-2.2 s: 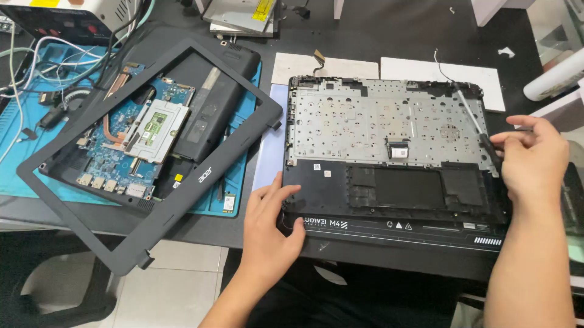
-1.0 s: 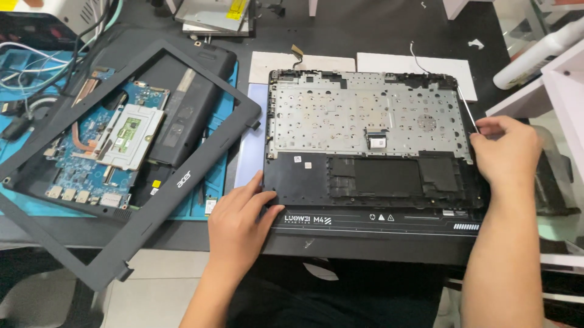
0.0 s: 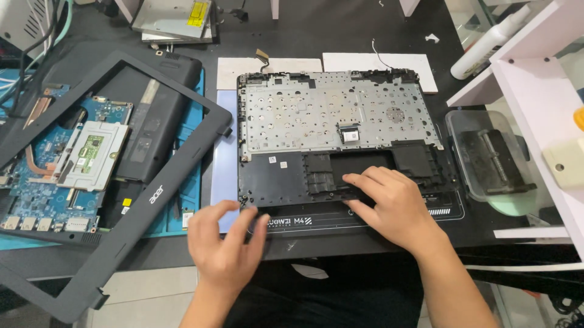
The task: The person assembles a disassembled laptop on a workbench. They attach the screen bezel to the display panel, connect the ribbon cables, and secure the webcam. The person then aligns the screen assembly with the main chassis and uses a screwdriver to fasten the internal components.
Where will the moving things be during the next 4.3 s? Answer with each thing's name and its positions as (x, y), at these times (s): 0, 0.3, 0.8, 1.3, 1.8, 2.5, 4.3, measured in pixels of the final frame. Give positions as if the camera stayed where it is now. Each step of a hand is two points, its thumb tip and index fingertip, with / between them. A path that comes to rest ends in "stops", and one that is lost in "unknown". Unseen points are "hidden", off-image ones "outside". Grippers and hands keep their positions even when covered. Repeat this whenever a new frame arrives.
laptop palmrest with metal keyboard plate: (341, 137) (343, 138) (340, 139) (340, 136) (341, 131) (348, 112) hidden
laptop display panel in hinged lid: hidden hidden hidden hidden hidden (313, 176) (331, 134)
left hand: (261, 215)/(250, 207) (314, 249)/(309, 230) (321, 254)/(314, 228) (322, 255)/(315, 227) (349, 248)/(341, 200) (349, 238)/(330, 183) (350, 234)/(329, 179)
right hand: (350, 203)/(349, 180) (349, 204)/(354, 182) (350, 204)/(352, 183) (351, 203)/(351, 182) (353, 194)/(346, 170) (363, 158)/(354, 127) unknown

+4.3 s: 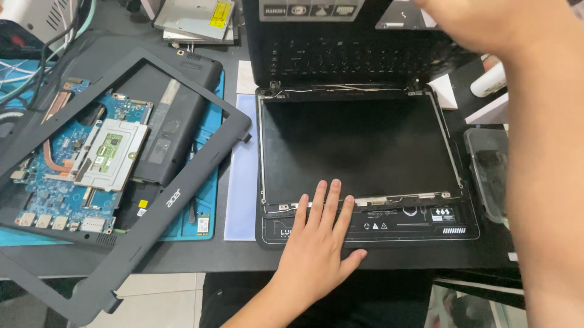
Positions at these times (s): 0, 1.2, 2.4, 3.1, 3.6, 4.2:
laptop palmrest with metal keyboard plate: hidden (340, 161) (374, 185) (307, 186) (223, 176) outside
black Acer screen bezel: (108, 180) (108, 180) (108, 180) (108, 180) (108, 180) (159, 139)
laptop display panel in hinged lid: (356, 150) (393, 108) (335, 168) stops
left hand: (364, 253)/(348, 195) (354, 246)/(355, 202) (334, 245)/(341, 234) (195, 216)/(228, 185) (85, 239)/(112, 189) outside

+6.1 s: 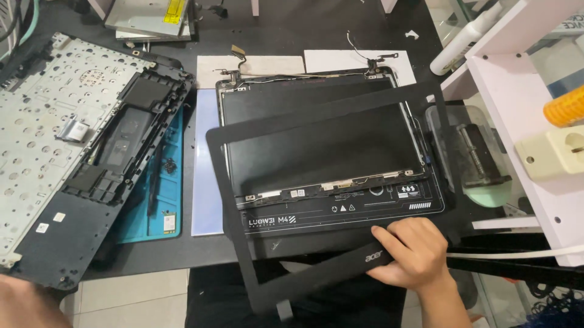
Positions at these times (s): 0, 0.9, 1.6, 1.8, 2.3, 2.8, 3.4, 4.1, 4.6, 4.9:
black Acer screen bezel: (336, 193) (313, 225) (286, 208) (282, 205) (318, 177) (327, 159) (320, 146) (312, 141) stops
right hand: (360, 258)/(377, 227) (374, 234)/(367, 234) (404, 161)/(414, 138) (461, 162)/(443, 143) (414, 232)/(438, 204) (434, 171)/(439, 151) (413, 150)/(422, 138) (411, 152)/(420, 142) (418, 156)/(422, 150) (416, 156)/(427, 143)

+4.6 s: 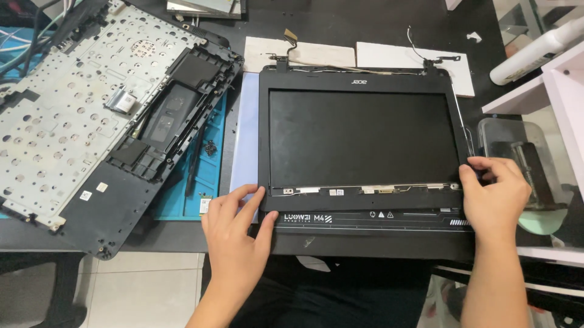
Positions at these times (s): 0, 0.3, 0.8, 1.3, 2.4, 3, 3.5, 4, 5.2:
black Acer screen bezel: (363, 141) (366, 141) (367, 142) (363, 139) (357, 144) (360, 148) (359, 157) (358, 157) (361, 161)
thin screwdriver with black handle: (469, 141) (469, 137) (470, 131) (463, 125) stops
left hand: (274, 215)/(263, 191) (275, 213)/(264, 189) (281, 216)/(266, 189) (281, 208)/(264, 185) (328, 131)/(320, 88) (309, 111)/(295, 73) (302, 111)/(293, 81) (301, 112)/(300, 86) (341, 91)/(344, 69)
right hand: (465, 170)/(471, 164) (463, 170)/(478, 158) (466, 171)/(475, 166) (459, 170)/(471, 160) (370, 90)/(374, 74) (367, 104)/(380, 77) (376, 105)/(380, 85) (367, 74)/(363, 67) (375, 78)/(369, 74)

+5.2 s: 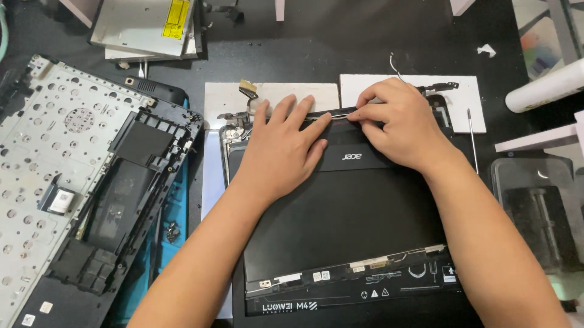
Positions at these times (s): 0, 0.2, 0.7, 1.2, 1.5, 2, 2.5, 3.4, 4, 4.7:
display cable with gold connector: (250, 100) (250, 100) (250, 100) (250, 100) (250, 100) (248, 95) (250, 99) (250, 98) (248, 118) (235, 114)
left hand: (323, 144)/(325, 116) (323, 145)/(327, 121) (325, 148)/(325, 118) (332, 155)/(328, 119) (319, 137)/(318, 113) (295, 116)/(302, 108) (300, 125)/(308, 122) (309, 128)/(320, 106) (324, 120)/(315, 121) (298, 119)/(309, 119)
right hand: (363, 122)/(356, 118) (360, 121)/(355, 118) (357, 121)/(353, 119) (353, 120)/(350, 119) (356, 121)/(350, 120) (365, 119)/(357, 115) (362, 125)/(351, 120) (367, 115)/(358, 113) (354, 124)/(347, 121) (353, 123)/(339, 118)

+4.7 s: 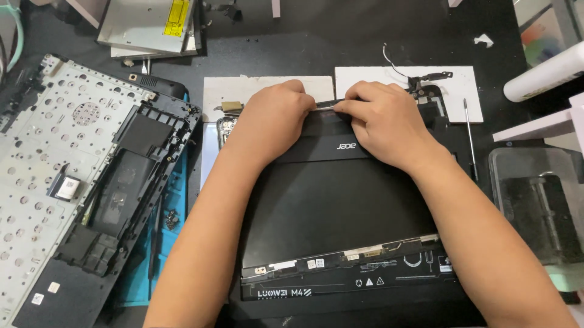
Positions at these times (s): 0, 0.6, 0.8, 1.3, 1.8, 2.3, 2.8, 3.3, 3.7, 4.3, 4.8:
display cable with gold connector: (237, 108) (243, 94) (243, 95) (246, 81) (245, 86) (246, 80) (245, 82) (238, 80) (244, 91) (253, 106) (244, 105)
left hand: (299, 113)/(310, 112) (296, 119)/(301, 119) (290, 116)/(295, 118) (289, 110)/(293, 111) (285, 118)/(297, 119) (288, 111)/(293, 112) (273, 115)/(284, 116) (261, 112)/(277, 107) (248, 113)/(256, 93) (253, 114)/(253, 109) (248, 106)/(249, 98)
right hand: (354, 115)/(339, 111) (346, 123)/(324, 113) (345, 126)/(324, 114) (340, 125)/(317, 114) (339, 126)/(309, 116) (335, 130)/(312, 115) (325, 138)/(307, 115) (307, 147)/(299, 118) (305, 150)/(294, 119) (304, 154)/(295, 119) (303, 154)/(291, 121)

